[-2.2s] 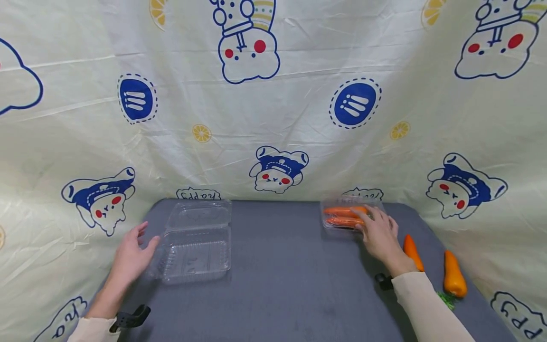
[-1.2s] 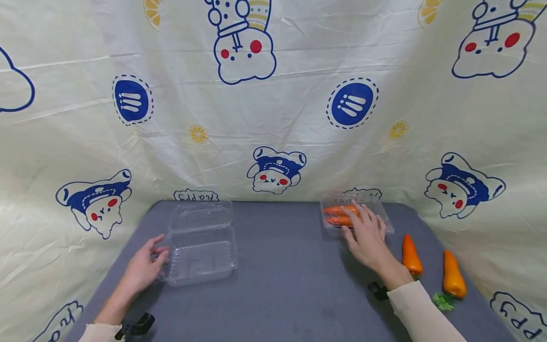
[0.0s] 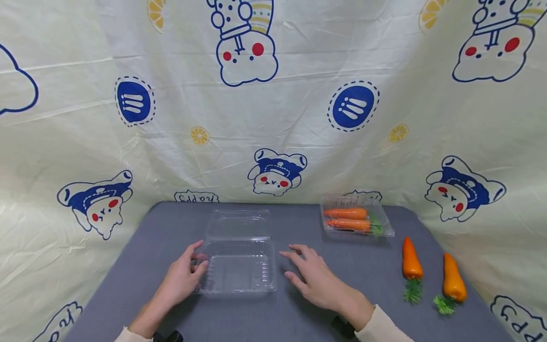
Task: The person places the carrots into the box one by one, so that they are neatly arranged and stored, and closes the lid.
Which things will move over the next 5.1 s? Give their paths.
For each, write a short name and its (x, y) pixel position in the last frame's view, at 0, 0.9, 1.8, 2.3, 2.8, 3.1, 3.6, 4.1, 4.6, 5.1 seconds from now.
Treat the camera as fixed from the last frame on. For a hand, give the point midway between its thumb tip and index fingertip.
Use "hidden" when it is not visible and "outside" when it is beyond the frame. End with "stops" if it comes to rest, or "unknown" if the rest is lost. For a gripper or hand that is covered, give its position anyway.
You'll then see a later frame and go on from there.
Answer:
clear plastic clamshell box: (238, 257) (265, 263) (283, 265) stops
left hand: (217, 249) (242, 254) (265, 264) stops
right hand: (292, 262) (309, 269) (327, 267) (330, 263) (353, 253) (371, 246) (394, 245) (402, 248) (408, 254) (417, 251)

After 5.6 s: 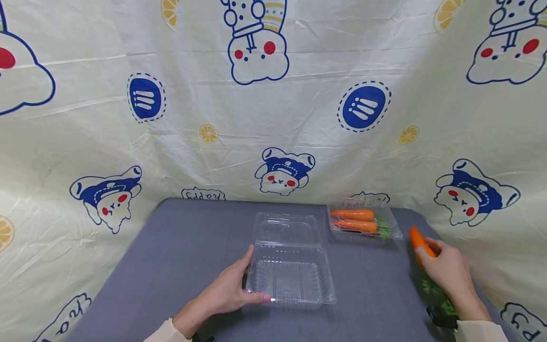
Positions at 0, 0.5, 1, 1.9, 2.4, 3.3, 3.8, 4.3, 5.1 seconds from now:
deep orange carrot with green top: (422, 248) (415, 232) (394, 223) (356, 220) (326, 220) (287, 250) (278, 256) (279, 263) (285, 262)
right hand: (429, 242) (425, 229) (402, 222) (364, 219) (334, 218) (297, 251) (292, 259) (295, 259) (311, 247)

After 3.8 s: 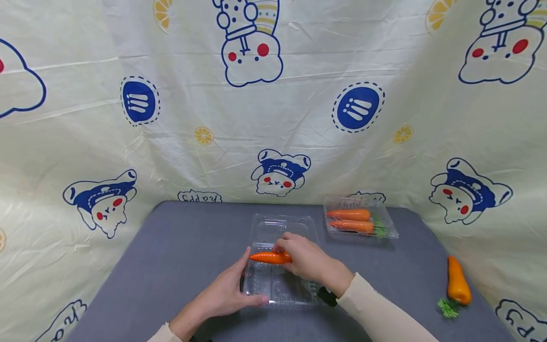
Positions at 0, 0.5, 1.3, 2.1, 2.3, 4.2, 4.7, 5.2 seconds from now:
lighter orange carrot with green top: (458, 283) (458, 283) (458, 283) (458, 283) (458, 283) (451, 281) (446, 275) (441, 269)
right hand: (289, 260) (292, 260) (307, 248) (350, 242) (372, 241) (447, 271) unknown

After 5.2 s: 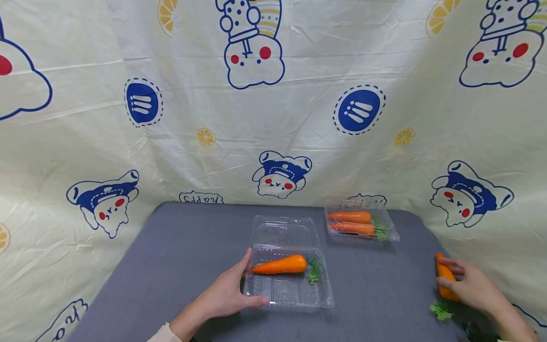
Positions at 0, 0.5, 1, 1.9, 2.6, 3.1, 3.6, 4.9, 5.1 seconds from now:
lighter orange carrot with green top: (442, 272) (437, 266) (408, 241) (319, 239) (285, 282) stops

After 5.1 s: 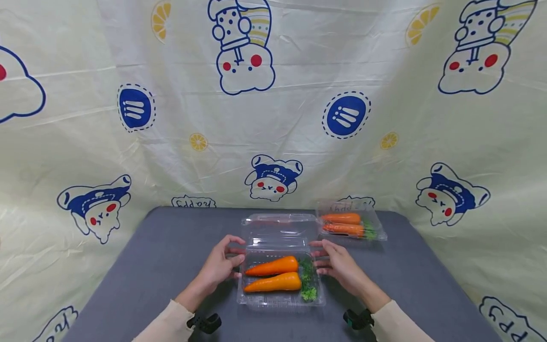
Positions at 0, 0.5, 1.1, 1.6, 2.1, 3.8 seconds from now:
left hand: (255, 249) (254, 253) (255, 286) (254, 292) (254, 294) (249, 281)
right hand: (324, 241) (322, 251) (328, 282) stops

